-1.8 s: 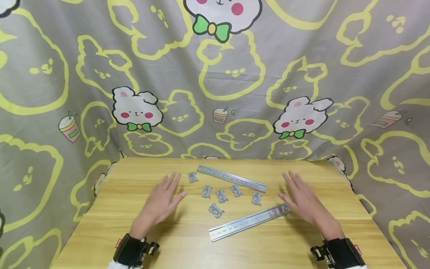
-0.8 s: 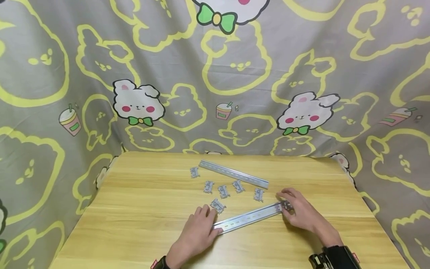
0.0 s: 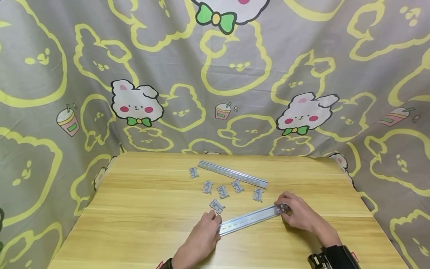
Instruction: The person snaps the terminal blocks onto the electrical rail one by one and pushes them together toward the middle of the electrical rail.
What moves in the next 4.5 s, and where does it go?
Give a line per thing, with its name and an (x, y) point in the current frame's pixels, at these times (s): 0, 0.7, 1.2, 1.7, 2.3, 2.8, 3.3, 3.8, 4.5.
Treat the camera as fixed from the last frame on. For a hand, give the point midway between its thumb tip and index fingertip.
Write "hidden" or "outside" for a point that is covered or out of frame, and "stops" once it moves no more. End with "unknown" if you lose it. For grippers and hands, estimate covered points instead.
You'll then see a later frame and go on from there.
silver slotted metal rail: (249, 220) (243, 223) (231, 221) stops
gray terminal block: (258, 194) (258, 194) (258, 194) (258, 194) (258, 194) (257, 194) (256, 194) (264, 200) (271, 217)
left hand: (221, 233) (206, 230) (195, 225) (193, 221) stops
right hand: (280, 212) (274, 224) (264, 225) (261, 226) (258, 219) (256, 197) (255, 198) (262, 201) (273, 219)

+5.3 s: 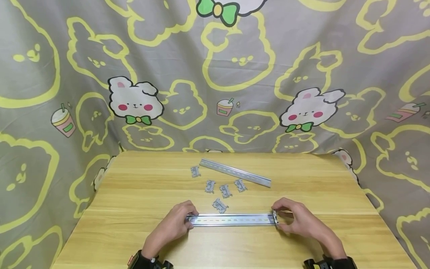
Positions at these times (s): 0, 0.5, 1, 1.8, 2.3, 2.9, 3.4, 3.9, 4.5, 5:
gray terminal block: (275, 217) (275, 218) (261, 218) (245, 218) (235, 218) (230, 218) stops
right hand: (276, 221) (275, 220) (263, 221) (246, 221) (236, 222) (230, 222) (229, 222) (230, 211) (220, 201) (217, 209)

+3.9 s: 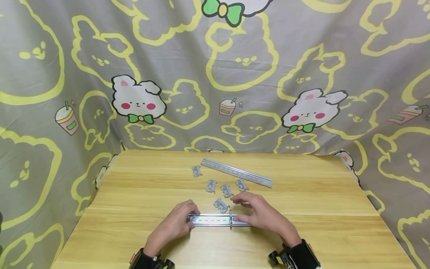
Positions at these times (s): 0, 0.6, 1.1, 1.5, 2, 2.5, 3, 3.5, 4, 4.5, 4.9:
gray terminal block: (221, 205) (221, 205) (220, 205) (219, 204) (219, 201) (230, 194) (255, 202) (272, 212) (278, 218) (277, 218) (274, 218)
right hand: (232, 211) (222, 201) (218, 209) (218, 210) (216, 205) (229, 197) (253, 204) (273, 214) (280, 220) (279, 222) (276, 223)

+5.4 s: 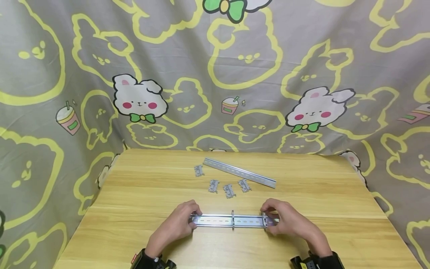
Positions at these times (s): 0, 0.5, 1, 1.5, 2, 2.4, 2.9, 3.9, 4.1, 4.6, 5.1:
gray terminal block: (265, 220) (253, 219) (243, 220) (238, 219) stops
gray terminal block: (229, 191) (229, 191) (229, 191) (229, 191) (229, 191) (229, 191) (229, 191) (228, 193) (231, 192) (256, 200) (282, 213)
right hand: (266, 223) (254, 223) (243, 223) (238, 223) (237, 222) (238, 221) (235, 197) (228, 197) (231, 194) (254, 202) (284, 215)

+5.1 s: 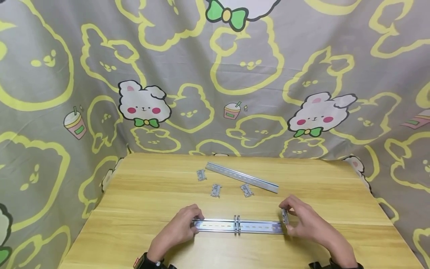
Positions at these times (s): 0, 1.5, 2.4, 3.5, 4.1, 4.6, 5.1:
gray terminal block: (239, 225) (239, 225) (239, 225) (239, 225) (239, 225) (241, 223) (252, 211)
gray terminal block: (285, 217) (287, 225) (279, 224) (255, 222) (250, 222) (252, 223) (254, 211)
right hand: (286, 220) (287, 229) (277, 229) (247, 228) (242, 227) (240, 227) (244, 225)

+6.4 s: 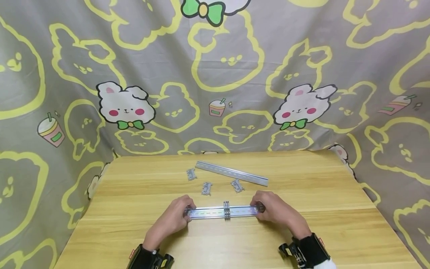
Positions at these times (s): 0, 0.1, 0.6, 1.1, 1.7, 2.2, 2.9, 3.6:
silver slotted metal rail: (224, 212) (224, 211) (222, 203) stops
left hand: (191, 217) (191, 215) (192, 208) (192, 206) (192, 202) (203, 170) (208, 169) (202, 178)
right hand: (254, 213) (254, 211) (252, 205) (251, 203) (250, 199) (253, 181) (254, 181) (254, 187)

